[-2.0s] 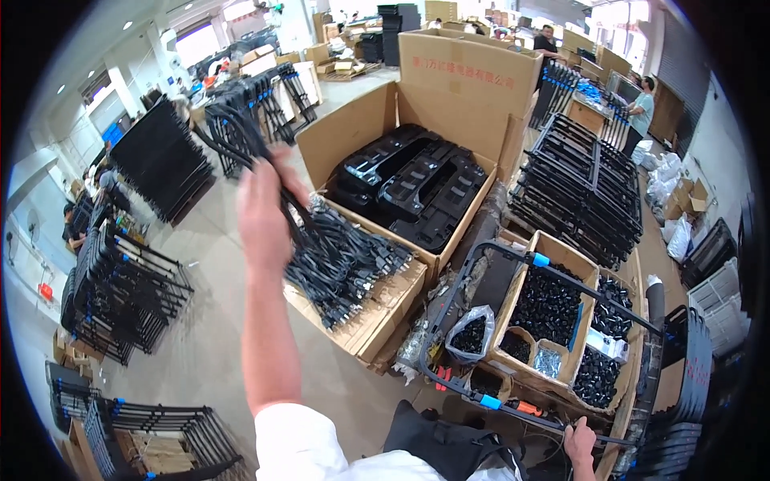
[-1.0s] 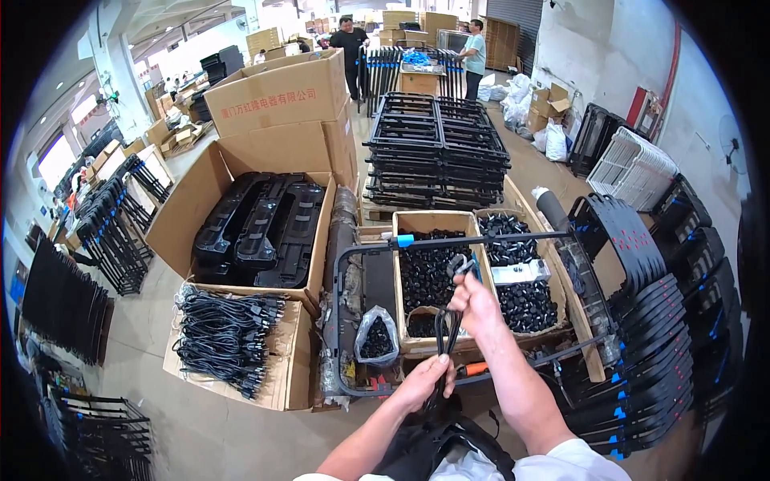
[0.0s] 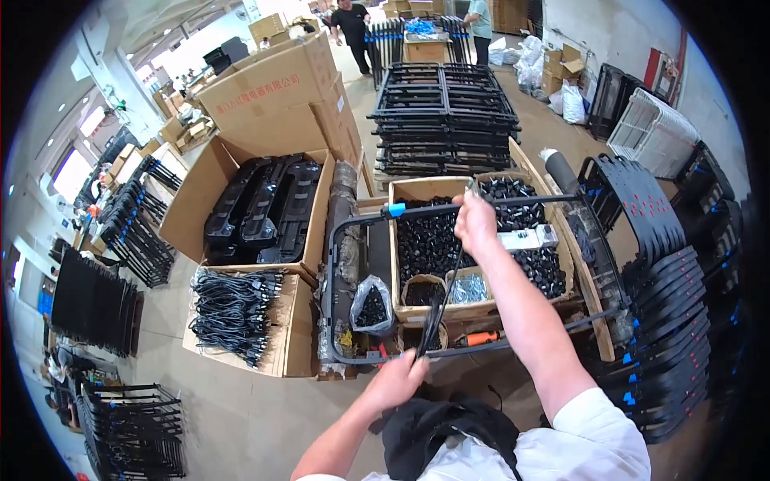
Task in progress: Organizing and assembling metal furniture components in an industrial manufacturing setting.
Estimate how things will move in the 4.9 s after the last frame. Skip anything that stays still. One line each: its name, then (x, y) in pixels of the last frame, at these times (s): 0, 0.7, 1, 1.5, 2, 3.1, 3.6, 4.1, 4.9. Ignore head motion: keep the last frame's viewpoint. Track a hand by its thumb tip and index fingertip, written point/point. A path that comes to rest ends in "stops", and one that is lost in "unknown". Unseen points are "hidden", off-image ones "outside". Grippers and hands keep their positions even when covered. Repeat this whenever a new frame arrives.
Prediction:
black power cord: (433, 315) (439, 380) (439, 393) (407, 394) (375, 389) (386, 384) (383, 385) (381, 387) (374, 389)
left hand: (426, 364)/(421, 371) (398, 393)/(393, 377) (411, 384)/(433, 379) (375, 384)/(392, 388) (370, 386)/(376, 393) (378, 374)/(387, 374) (373, 374)/(382, 373) stops
right hand: (469, 193)/(456, 199) (450, 387)/(426, 395) (449, 403)/(433, 402) (420, 400)/(410, 393) (381, 397)/(388, 397) (389, 382)/(391, 394) (391, 384)/(391, 394) (386, 385)/(392, 396) (377, 389)/(379, 391)

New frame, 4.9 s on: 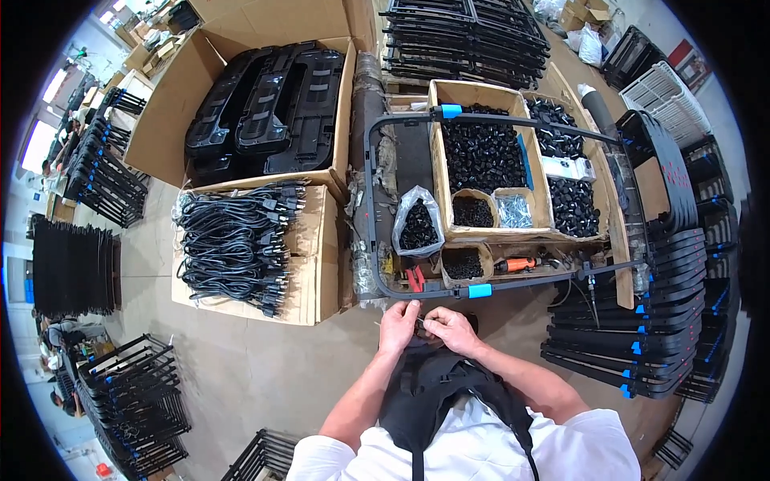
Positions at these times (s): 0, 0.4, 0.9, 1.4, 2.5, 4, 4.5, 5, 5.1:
black power cord: (421, 323) (422, 318) (420, 326) (419, 310) (405, 281) (411, 283) (412, 288) (420, 298) (420, 300)
left hand: (415, 303)/(420, 307) (415, 305)/(419, 309) (426, 335)/(428, 334) (422, 324)/(427, 332) (412, 304)/(417, 303) (416, 298)/(419, 300) stops
right hand: (426, 325)/(426, 326) (426, 321)/(425, 323) (423, 304)/(418, 309) (424, 279)/(433, 281) (389, 241)/(395, 248) (416, 239)/(415, 229) (455, 258)/(454, 256) (438, 303)/(434, 304) (427, 301)/(423, 302)

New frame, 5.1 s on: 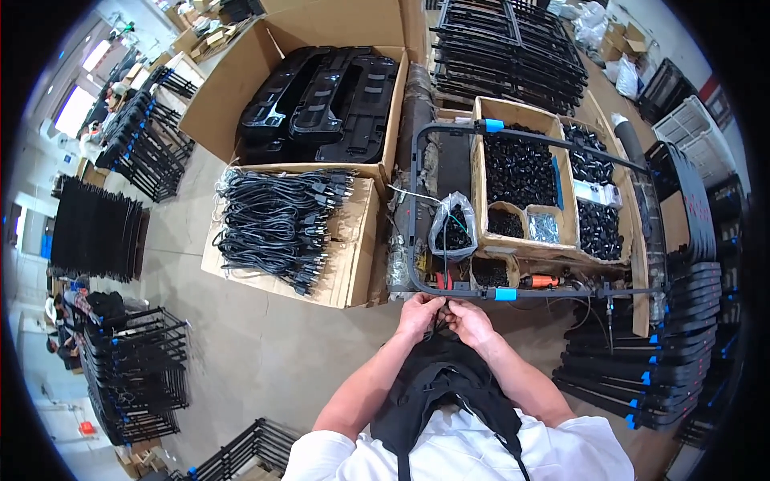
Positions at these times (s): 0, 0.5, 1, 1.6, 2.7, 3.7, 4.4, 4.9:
black power cord: (445, 301) (448, 284) (428, 276) (425, 282) (437, 303) stops
red-handled pliers: (444, 280) (444, 280) (444, 280) (444, 280) (444, 280) (444, 280) (443, 275) (474, 342)
left hand: (441, 298)/(439, 299) (449, 292)/(449, 302) (446, 295)/(442, 286) (443, 300)/(438, 293) (438, 309)/(443, 312) (436, 308)/(436, 309) (434, 316)/(435, 317) (438, 307)/(443, 311)
right hand: (452, 303)/(447, 304) (453, 300)/(447, 301) (439, 296)/(442, 290) (444, 299)/(437, 292) (446, 304)/(439, 300) (443, 311)/(439, 303) (442, 290)/(452, 283) (469, 364)/(474, 347)

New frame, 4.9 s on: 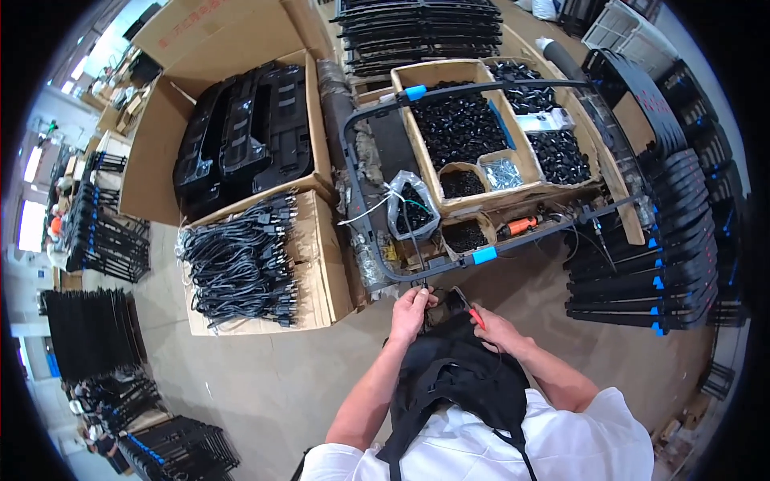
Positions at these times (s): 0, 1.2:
black power cord: (425, 284) (407, 281)
red-handled pliers: (472, 311) (441, 307)
left hand: (423, 291)/(431, 292) (410, 291)/(411, 292)
right hand: (476, 333)/(475, 315) (449, 328)/(441, 290)

